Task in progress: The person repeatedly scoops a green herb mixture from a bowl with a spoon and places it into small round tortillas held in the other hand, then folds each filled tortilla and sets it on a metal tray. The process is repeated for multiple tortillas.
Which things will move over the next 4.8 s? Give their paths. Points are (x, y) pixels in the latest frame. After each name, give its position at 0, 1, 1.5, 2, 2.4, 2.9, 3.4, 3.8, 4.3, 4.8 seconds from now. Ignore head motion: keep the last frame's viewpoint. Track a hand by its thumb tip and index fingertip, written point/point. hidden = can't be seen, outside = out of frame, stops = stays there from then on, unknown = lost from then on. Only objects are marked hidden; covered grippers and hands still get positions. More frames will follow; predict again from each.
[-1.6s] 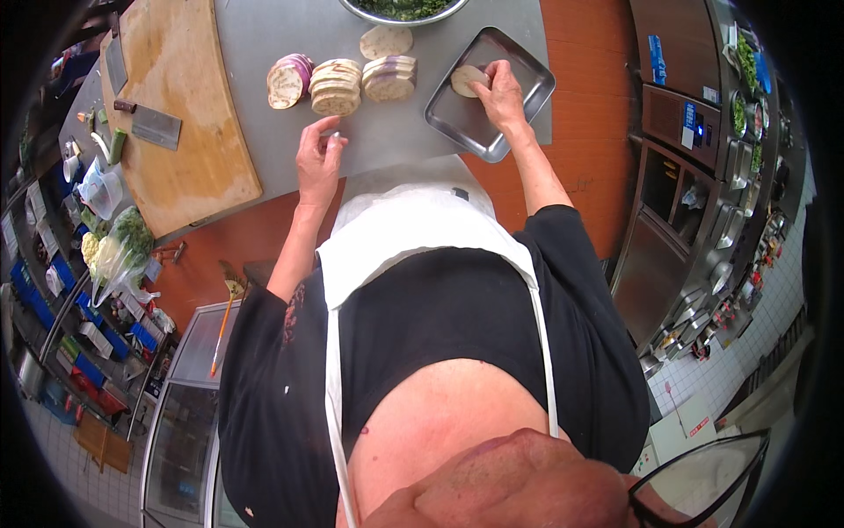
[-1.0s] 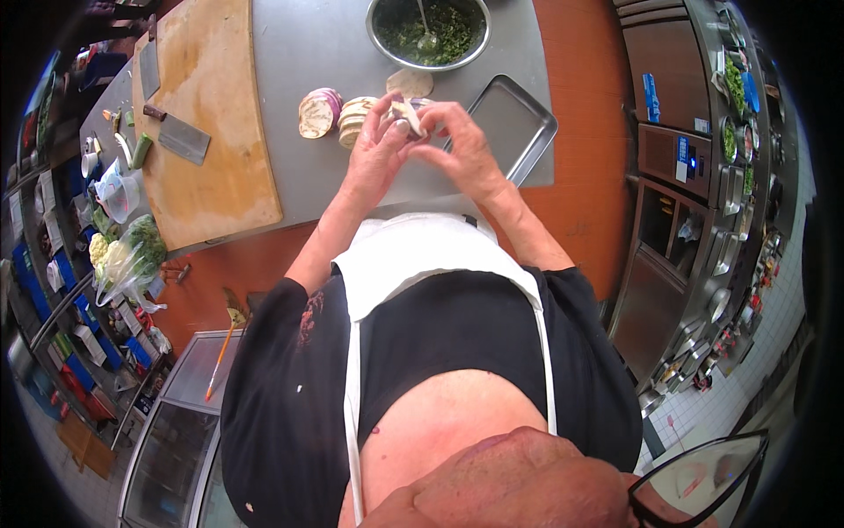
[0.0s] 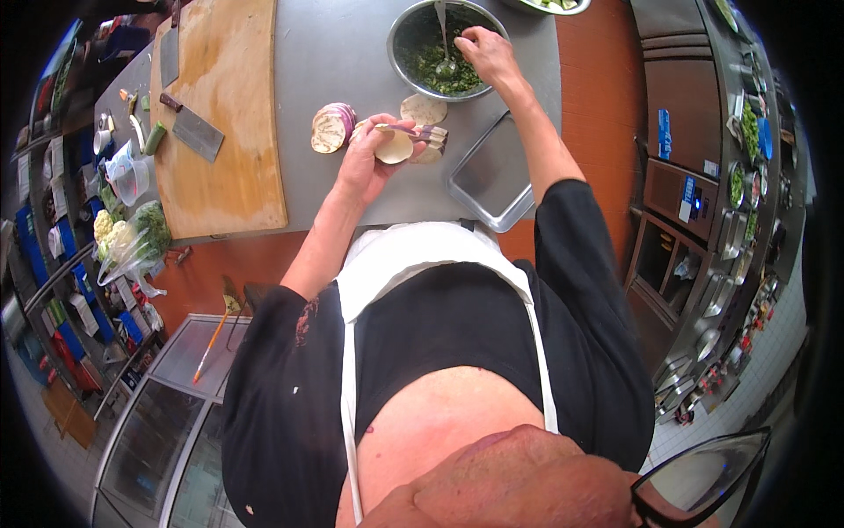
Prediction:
small eggplant slice pocket: (393, 144) (382, 83) (383, 82) (377, 81) (387, 61) (420, 46) (375, 55) (362, 71) (392, 53) (411, 45)
metal spoon: (444, 40) (449, 52) (452, 64) (458, 63) (471, 56) (459, 57) (462, 67) (461, 68) (468, 42) (460, 42)
left hand: (387, 124)/(393, 120) (374, 80)/(384, 75) (373, 80)/(384, 74) (367, 77)/(378, 73) (367, 55)/(385, 53) (388, 33)/(425, 31) (340, 49)/(381, 41) (328, 66)/(366, 55) (358, 44)/(392, 40) (376, 32)/(412, 26)
right hand: (456, 36)/(464, 34) (459, 51)/(454, 48) (446, 59)/(441, 57) (469, 55)/(459, 58) (503, 52)/(489, 53) (470, 76)/(461, 59) (469, 67)/(462, 65) (461, 61)/(453, 66) (503, 50)/(486, 46) (474, 67)/(466, 51)

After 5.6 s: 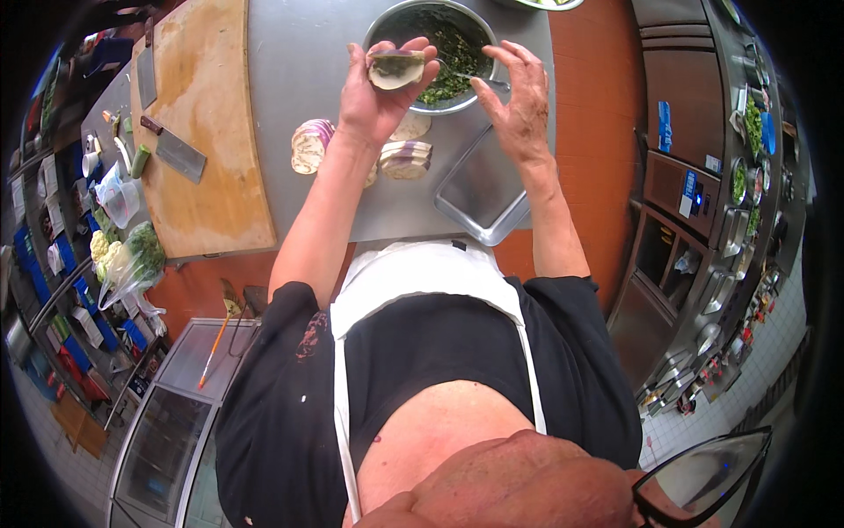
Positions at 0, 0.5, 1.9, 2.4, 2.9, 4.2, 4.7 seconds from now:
small eggplant slice pocket: (396, 69) (433, 73) (437, 106) (504, 150) (499, 149) stops
round eggplant slice: (409, 147) (409, 147) (409, 147) (409, 147) (409, 147) (399, 127) (419, 139)
left hand: (347, 48)/(390, 45) (387, 66)/(431, 60) (422, 129)/(417, 98) (441, 159)/(439, 123) (356, 193)/(357, 184) (388, 135)/(377, 118) (383, 178)/(383, 172)
right hand: (471, 83)/(480, 57) (438, 94)/(443, 59) (440, 122)/(439, 100) (505, 154)/(508, 142) (504, 148)/(515, 139) (421, 174)/(428, 146) (416, 179)/(422, 159)

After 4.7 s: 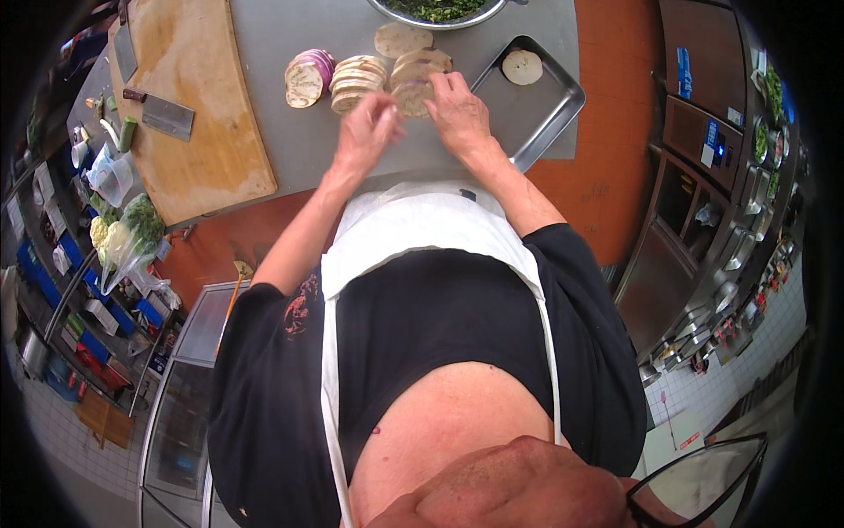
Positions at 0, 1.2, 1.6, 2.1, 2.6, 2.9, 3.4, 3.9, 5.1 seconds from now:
medium eggplant slice pocket: (413, 99) (395, 78) (365, 62) (364, 22) (361, 21) (353, 2) outside outside outside
left hand: (391, 104)/(390, 99) (370, 64)/(384, 40) (351, 52)/(360, 40) (348, 15)/(357, 7) (343, 13)/(353, 6) outside outside outside outside
right hand: (428, 105)/(433, 83) (438, 56)/(433, 58) outside outside outside outside outside outside outside

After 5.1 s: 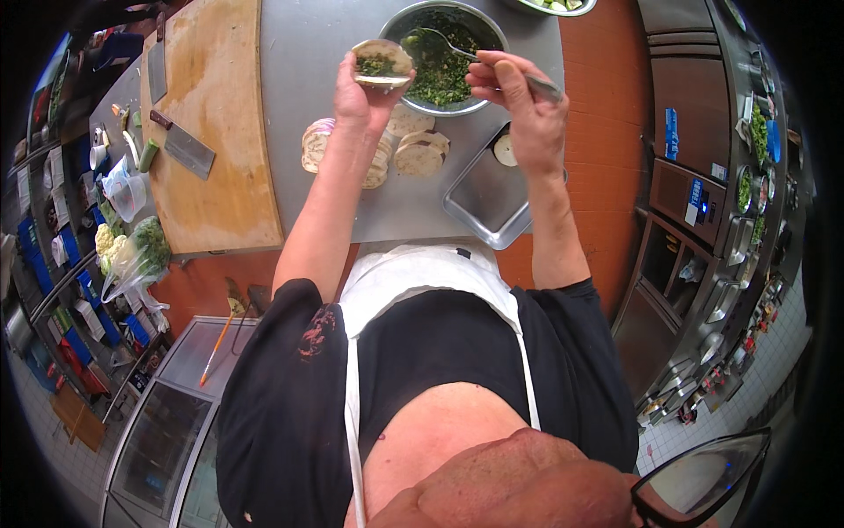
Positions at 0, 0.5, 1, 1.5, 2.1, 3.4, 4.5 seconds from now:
medium eggplant slice pocket: (381, 63) (397, 59) (356, 73) (348, 79) (395, 54) (454, 76) (453, 124)
metal spoon: (463, 54) (449, 65) (446, 64) (452, 66) (442, 44) (481, 62) (481, 62)
left hand: (347, 55)/(375, 46) (364, 46)/(395, 39) (326, 66)/(351, 55) (319, 75)/(343, 62) (359, 42)/(389, 35) (432, 75)/(443, 60) (445, 153)/(437, 101)
right hand: (496, 70)/(479, 61) (466, 80)/(455, 65) (453, 63)/(446, 63) (456, 58)/(445, 64) (475, 68)/(461, 51) (449, 107)/(469, 58) (465, 150)/(473, 108)

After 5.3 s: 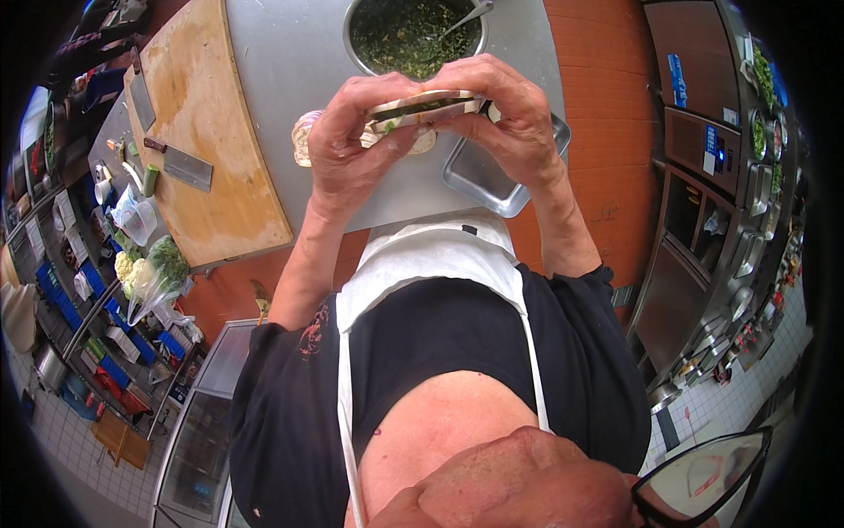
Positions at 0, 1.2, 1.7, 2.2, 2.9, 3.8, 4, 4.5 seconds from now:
medium eggplant slice pocket: (425, 110) (493, 125) stops
large eggplant slice pocket: (421, 143) (421, 143) (402, 161) (379, 132) (364, 100) (341, 82) (337, 83) (335, 60)
metal spoon: (460, 24) (460, 24) (460, 24) (460, 24) (460, 24) (459, 6) (444, 11) (436, 14)
left hand: (418, 127)/(410, 91) (381, 182)/(383, 172) (389, 159)/(405, 155) (377, 125)/(389, 107) (355, 102)/(361, 86) (328, 81)/(339, 69) (321, 80)/(332, 70) (311, 59)/(324, 51)
right hand: (437, 127)/(430, 92) (435, 137)/(434, 119) (422, 162)/(427, 145) (410, 122)/(409, 117) (474, 5)/outside outside outside/(428, 5) (472, 8)/(454, 9)

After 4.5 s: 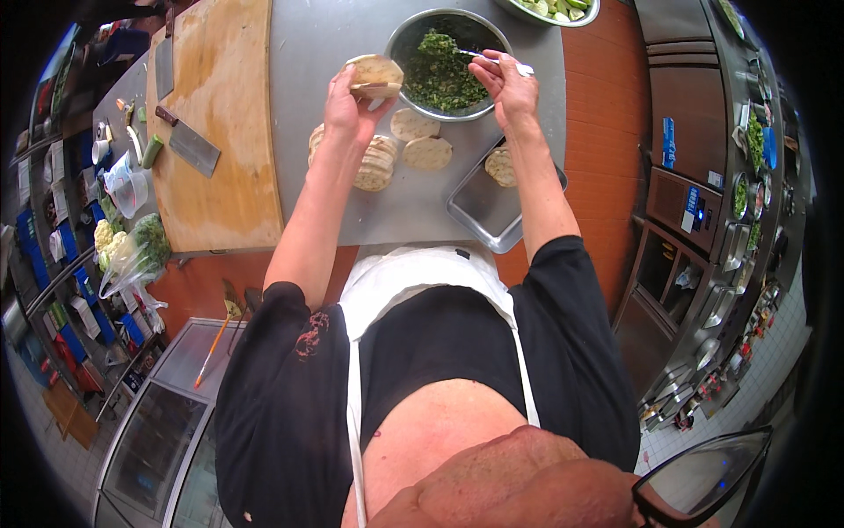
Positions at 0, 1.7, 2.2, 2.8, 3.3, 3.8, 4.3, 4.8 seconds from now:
large eggplant slice pocket: (374, 77) (376, 79) (378, 73) (409, 70) (456, 92) (444, 131) (457, 130) (461, 137)
metal spoon: (471, 54) (462, 62) (474, 56) (481, 74) (498, 89) stops
left hand: (349, 69)/(361, 65) (347, 71)/(368, 66) (350, 66)/(371, 62) (380, 61)/(407, 54) (436, 88)/(449, 77) (446, 158)/(435, 106) (456, 162)/(444, 112) (460, 161)/(454, 123)
right hand: (505, 55)/(487, 53) (468, 61)/(459, 62) (509, 60)/(489, 58) (478, 69)/(478, 62) (453, 118)/(476, 82) (465, 191)/(480, 134) (504, 171)/(485, 129) (472, 162)/(483, 114)

